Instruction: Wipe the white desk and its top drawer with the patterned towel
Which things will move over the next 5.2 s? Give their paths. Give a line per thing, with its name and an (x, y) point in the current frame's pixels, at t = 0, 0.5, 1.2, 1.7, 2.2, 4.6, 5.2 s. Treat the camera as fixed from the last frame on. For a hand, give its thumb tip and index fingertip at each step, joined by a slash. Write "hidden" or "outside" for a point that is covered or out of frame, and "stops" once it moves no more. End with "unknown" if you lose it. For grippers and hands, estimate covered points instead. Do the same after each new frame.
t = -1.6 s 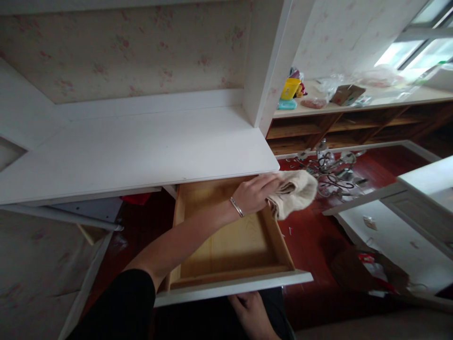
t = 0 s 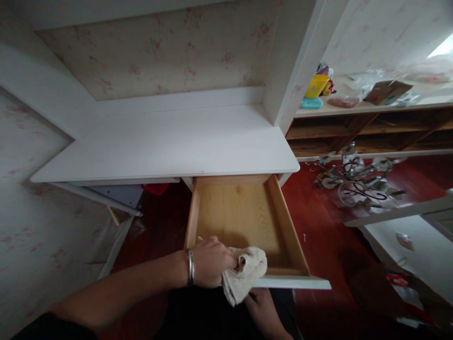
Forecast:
cream patterned towel: (243, 271) (187, 246) (197, 194) (193, 247) (274, 259) (204, 285) (248, 276)
left hand: (229, 274)/(227, 272) (182, 252)/(190, 255) (191, 200)/(198, 198) (186, 263)/(196, 259) (269, 276)/(271, 271) (191, 295)/(206, 299) (249, 300)/(258, 282)
right hand: (238, 286)/(236, 298) (238, 283)/(239, 301) (238, 282)/(239, 301) (238, 282)/(239, 300) (239, 283)/(235, 291) (237, 282)/(239, 296) (235, 277)/(236, 272)

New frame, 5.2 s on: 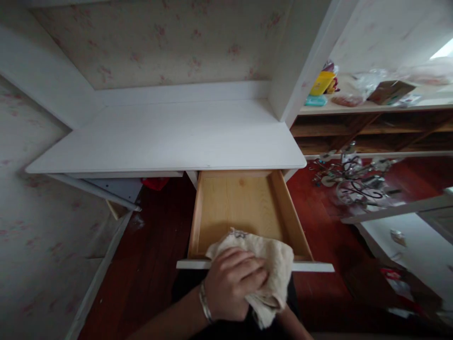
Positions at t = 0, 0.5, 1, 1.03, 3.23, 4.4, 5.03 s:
cream patterned towel: (260, 269) (241, 238) (150, 230) (152, 231) (276, 182) (211, 179) (272, 185)
wooden drawer with white front: (248, 219) (248, 208) (246, 195) (246, 194) (239, 177) stops
left hand: (262, 292)/(270, 274) (232, 243)/(244, 234) (145, 228)/(139, 223) (145, 229)/(139, 225) (274, 176)/(275, 175) (212, 176)/(209, 174) (269, 180)/(269, 179)
right hand: (244, 270)/(243, 266) (242, 244)/(239, 250) (238, 212)/(239, 223) (238, 210)/(239, 221) (296, 148)/(297, 152) (297, 149)/(297, 152) unknown

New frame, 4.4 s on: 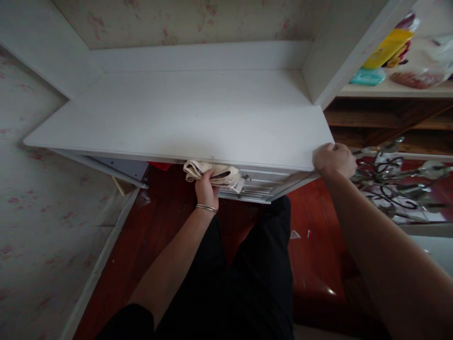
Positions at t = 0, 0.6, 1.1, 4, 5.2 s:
cream patterned towel: (213, 175) (288, 189) (232, 186) (290, 189) (177, 173)
left hand: (214, 171)/(211, 168) (286, 182)/(285, 181) (229, 181)/(229, 180) (284, 179)/(289, 178) (186, 174)/(175, 162)

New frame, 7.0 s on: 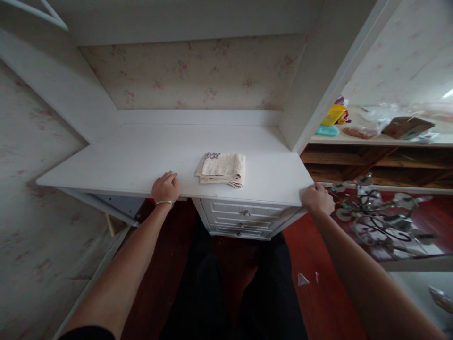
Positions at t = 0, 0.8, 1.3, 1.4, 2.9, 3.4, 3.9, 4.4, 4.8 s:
wooden drawer with white front: (246, 210) (246, 210) (246, 210) (246, 210) (245, 212) (254, 234) (255, 249) (256, 283) (252, 281)
left hand: (174, 179)/(177, 174) (174, 179)/(178, 174) (174, 179)/(178, 174) (174, 179)/(178, 175) (251, 226)/(253, 225) (221, 248)/(226, 249) (209, 270)/(213, 277) (200, 329)/outside (200, 321)/(203, 334)
right hand: (314, 187)/(313, 185) (314, 187)/(312, 186) (313, 188)/(313, 186) (314, 188)/(313, 186) (314, 187)/(313, 185) (313, 187)/(312, 186) (311, 186)/(311, 188) (262, 177)/(263, 166) (213, 188)/(218, 171)

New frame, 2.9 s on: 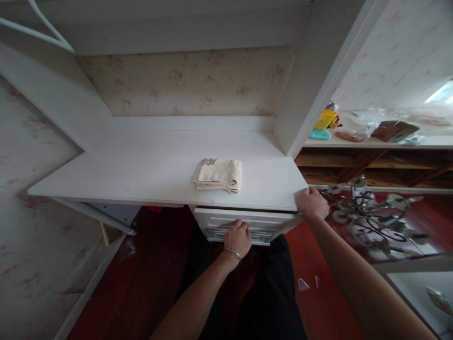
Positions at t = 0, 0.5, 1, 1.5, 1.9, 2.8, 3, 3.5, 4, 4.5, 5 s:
cream patterned towel: (218, 175) (218, 175) (218, 175) (218, 175) (217, 172) (221, 237) (222, 235) (224, 232) (262, 232) (270, 280) (249, 283)
wooden drawer with white front: (242, 218) (251, 240) (253, 254) (255, 288) (252, 286) (251, 285) (251, 284) (250, 283) (253, 281) (254, 281) (249, 279)
left hand: (248, 232)/(250, 231) (218, 256)/(223, 257) (206, 279)/(210, 288) outside (197, 335)/outside (201, 332)/(207, 333) (201, 331)/(207, 329) (201, 330)/(207, 325) (203, 328)/(208, 323) (203, 331)/(208, 328) (203, 330)/(208, 324)
right hand: (308, 191)/(307, 189) (308, 191)/(306, 190) (306, 190)/(306, 192) (257, 182)/(258, 172) (209, 195)/(214, 177) (226, 253)/(215, 240) (221, 256)/(213, 242) (208, 242)/(209, 227) (250, 243)/(246, 227) (269, 304)/(255, 284) (237, 314)/(226, 289)

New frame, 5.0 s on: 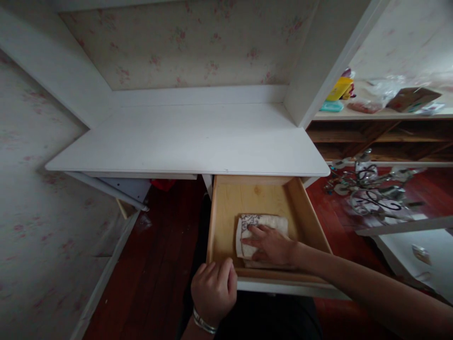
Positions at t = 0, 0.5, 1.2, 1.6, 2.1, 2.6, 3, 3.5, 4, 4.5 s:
cream patterned towel: (261, 238) (237, 216) (268, 202) (281, 228) (267, 241) (236, 217) (237, 199) (273, 202) (276, 241) (235, 234)
right hand: (253, 259)/(242, 242) (225, 229)/(221, 212) (257, 208)/(255, 194) (277, 245)/(267, 223) (264, 261)/(251, 237) (226, 227)/(223, 210) (229, 207)/(227, 193) (273, 215)/(268, 198) (285, 265)/(267, 239) (224, 252)/(222, 229)

